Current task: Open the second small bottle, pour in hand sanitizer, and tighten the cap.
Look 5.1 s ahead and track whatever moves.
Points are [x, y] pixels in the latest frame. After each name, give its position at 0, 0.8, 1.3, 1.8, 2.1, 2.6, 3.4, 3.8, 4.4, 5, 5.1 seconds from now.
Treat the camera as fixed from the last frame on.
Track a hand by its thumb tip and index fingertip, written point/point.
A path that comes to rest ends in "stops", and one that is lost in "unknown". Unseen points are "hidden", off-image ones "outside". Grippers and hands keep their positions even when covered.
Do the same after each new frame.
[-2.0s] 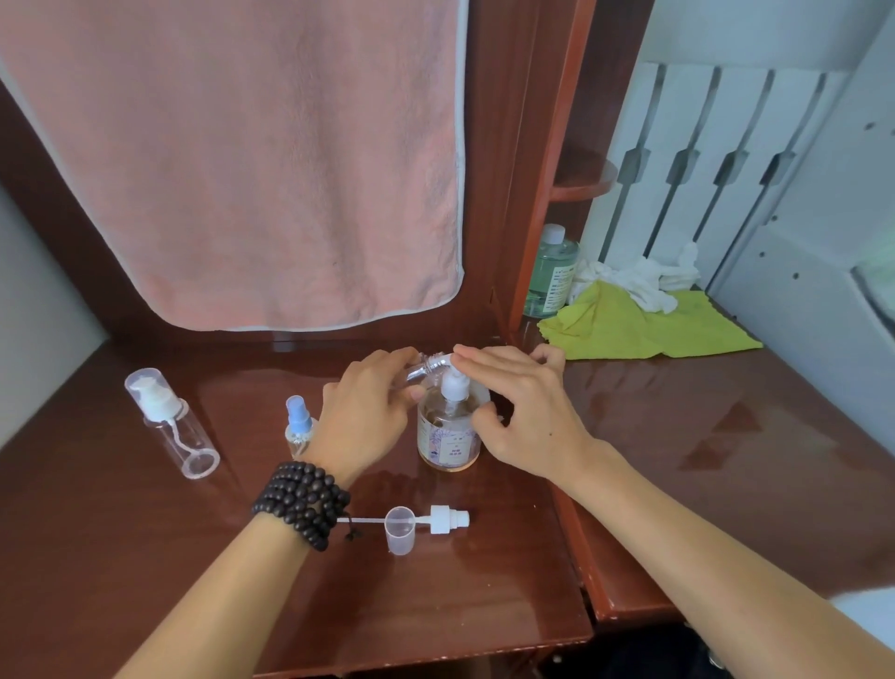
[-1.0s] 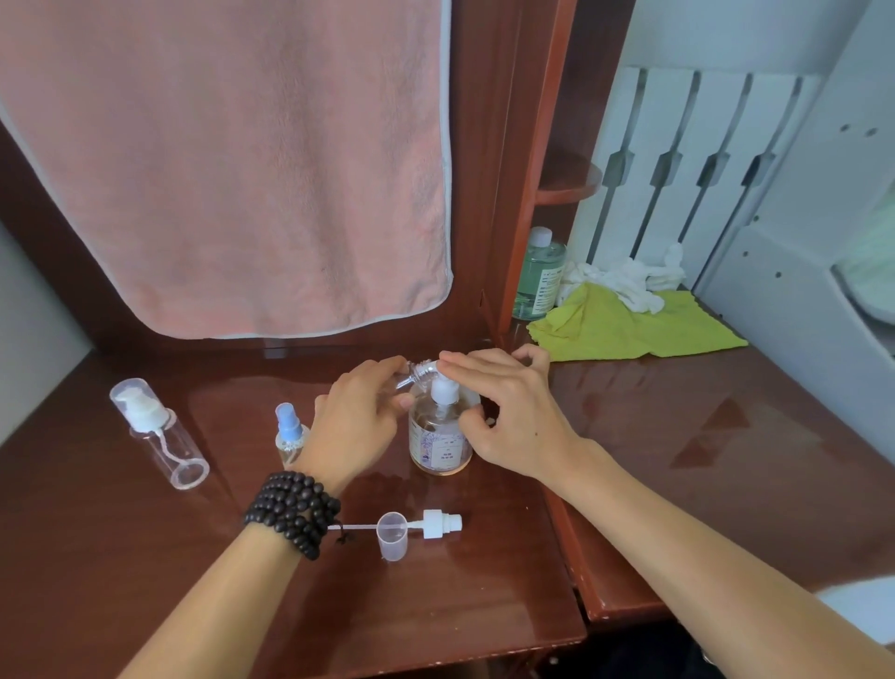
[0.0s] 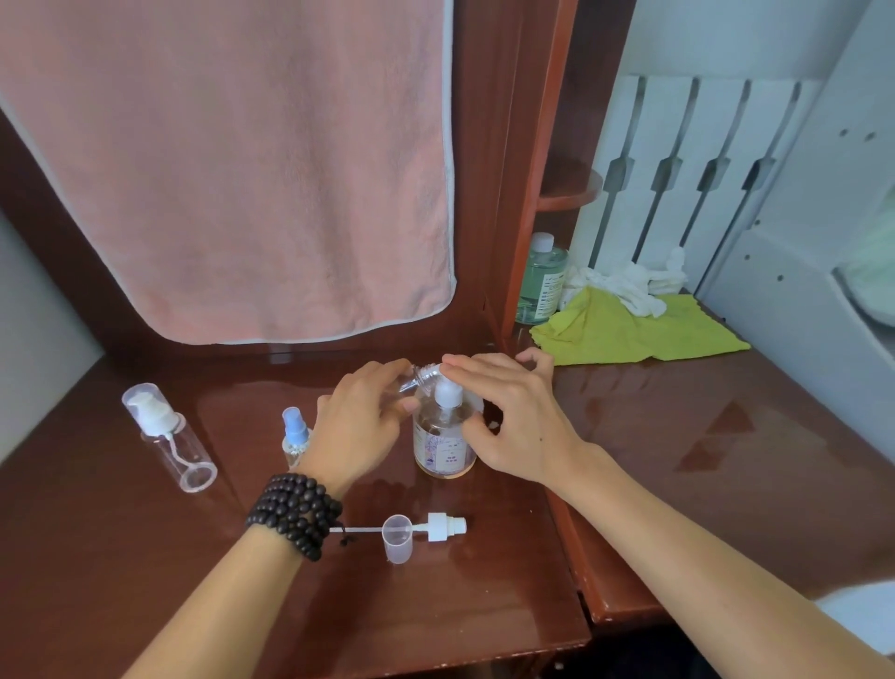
right hand: [474, 412]/[444, 372] [476, 409]/[444, 374] [479, 410]/[442, 371] [481, 410]/[442, 370] [480, 411]/[441, 371] [483, 407]/[444, 373] [487, 409]/[445, 360] [487, 409]/[445, 356] [488, 405]/[445, 369] [492, 411]/[445, 364] [491, 412]/[445, 355]

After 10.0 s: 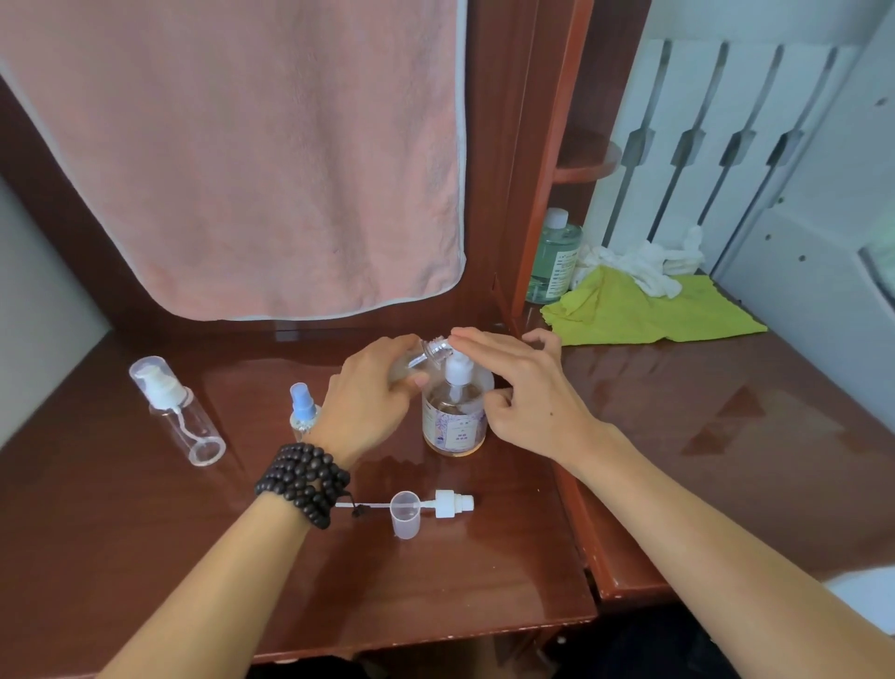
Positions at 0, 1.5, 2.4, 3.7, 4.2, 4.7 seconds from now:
right hand: [505, 393]/[451, 338] [501, 390]/[453, 331] [499, 390]/[455, 330] [485, 386]/[454, 335] stops

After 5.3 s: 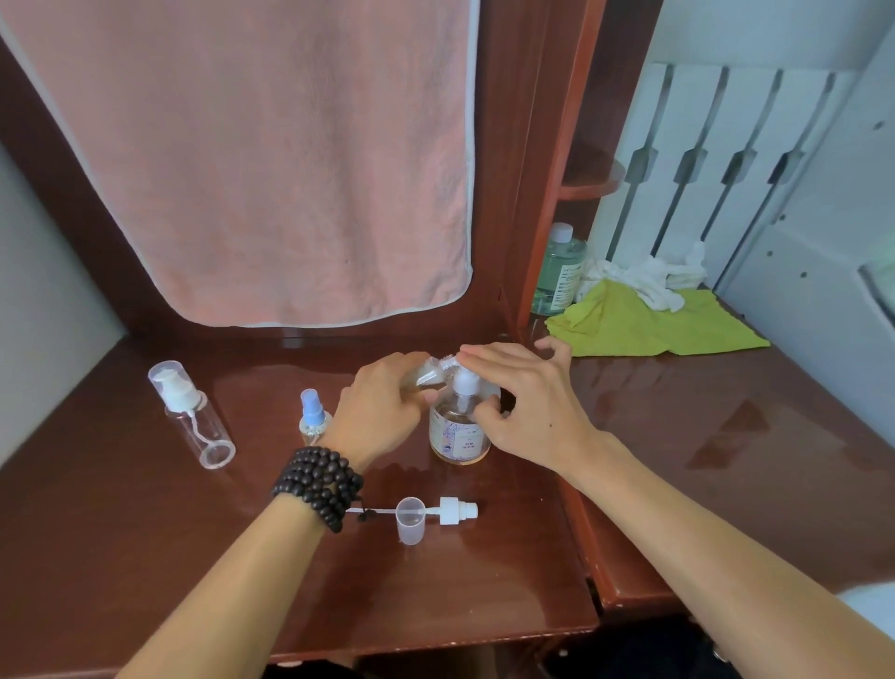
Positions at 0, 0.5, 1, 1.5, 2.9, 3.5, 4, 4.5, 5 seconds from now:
clear small spray bottle: [427, 374] [426, 367] [389, 396] [327, 416] [382, 435] [389, 445] [382, 449] [367, 437] [348, 429]
white spray head with tube: [450, 511] [450, 511] [450, 511] [446, 504] [441, 362] [426, 390] [413, 406] [406, 411] [398, 397]
left hand: [435, 392]/[442, 365] [434, 385]/[439, 358] [401, 385]/[402, 355] [335, 407]/[336, 371] [411, 440]/[407, 406] [423, 441]/[416, 408] [415, 447]/[414, 412] [403, 453]/[399, 415] [391, 438]/[388, 402]
right hand: [491, 398]/[461, 363] [485, 398]/[461, 345] [496, 399]/[464, 336] [456, 515]/[454, 497] [456, 370]/[434, 353] [425, 408]/[413, 369] [373, 401]/[451, 408] [388, 400]/[434, 412] [389, 397]/[418, 417]

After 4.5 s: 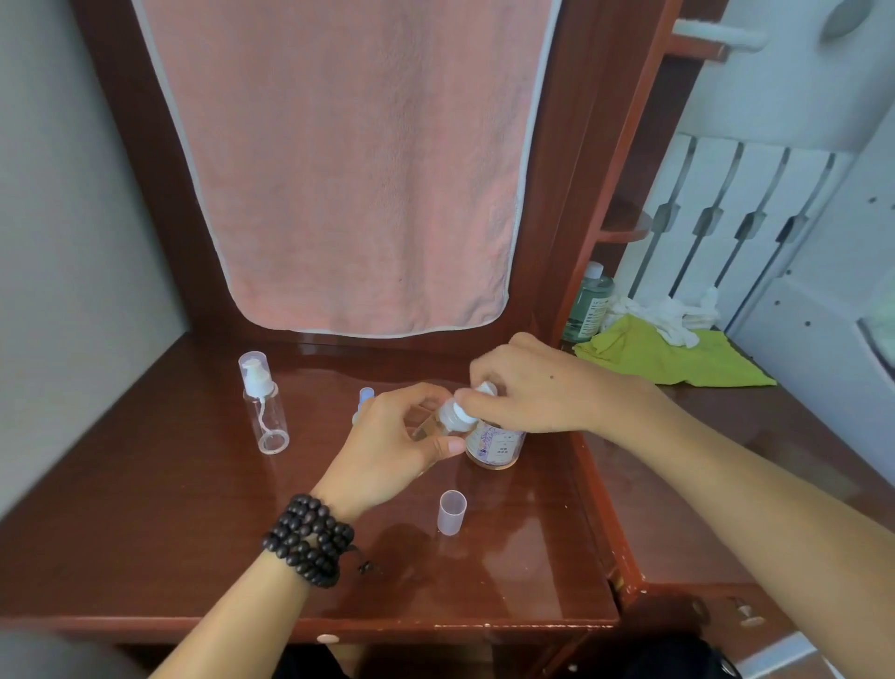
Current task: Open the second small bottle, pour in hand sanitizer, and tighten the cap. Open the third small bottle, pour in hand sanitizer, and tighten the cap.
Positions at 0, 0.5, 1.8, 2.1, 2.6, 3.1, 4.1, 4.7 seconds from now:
clear small spray bottle: [432, 427] [416, 418] [374, 447] [350, 444] [325, 418] stops
white spray head with tube: [468, 406] [460, 395] [384, 389] [353, 387] [318, 382] [328, 382] stops
translucent spray bottle cap: [452, 512] [452, 512] [387, 359] [353, 374] [316, 367] [327, 368] stops
clear small pump bottle: [267, 419] [267, 419] [267, 419] [267, 419] [267, 419] [255, 408] [396, 433] [413, 427]
white pump head with tube: [257, 378] [257, 378] [257, 378] [257, 378] [257, 378] [262, 357] [410, 377] [460, 413]
translucent pump bottle cap: [255, 367] [255, 367] [255, 367] [255, 367] [255, 367] [264, 344] [473, 483] [465, 509]
left hand: [462, 443]/[460, 410] [452, 429]/[452, 398] [394, 431]/[386, 401] [360, 418]/[362, 398] [250, 406]/[227, 367] [281, 392]/[261, 361] [415, 414]/[415, 393] [449, 449]/[452, 409]
right hand: [456, 395]/[492, 409] [454, 393]/[476, 413] [389, 362]/[391, 340] [352, 379]/[354, 363] [320, 371]/[316, 360] [322, 354]/[314, 326] [469, 494]/[457, 451] [448, 401]/[462, 403]

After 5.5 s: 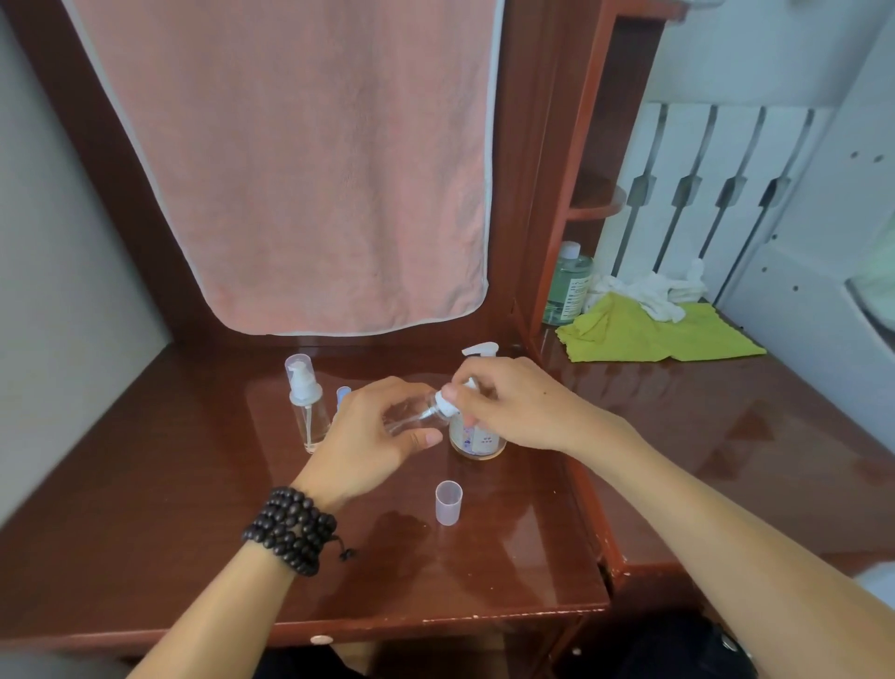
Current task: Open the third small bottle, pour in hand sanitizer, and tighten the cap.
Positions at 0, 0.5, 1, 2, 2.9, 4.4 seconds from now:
clear small pump bottle: [406, 420] [406, 423] [339, 431] [416, 385] [454, 365] [455, 368]
white pump head with tube: [453, 399] [457, 395] [505, 415] [478, 486] stops
left hand: [439, 433]/[439, 396] [439, 435]/[440, 400] [358, 422]/[352, 396] [434, 393]/[431, 366] [460, 375]/[466, 355] [459, 381]/[469, 360]
right hand: [448, 398]/[447, 388] [455, 408]/[439, 394] [502, 422]/[505, 408] [515, 370]/[499, 344] [507, 391]/[485, 346] [515, 400]/[482, 348]

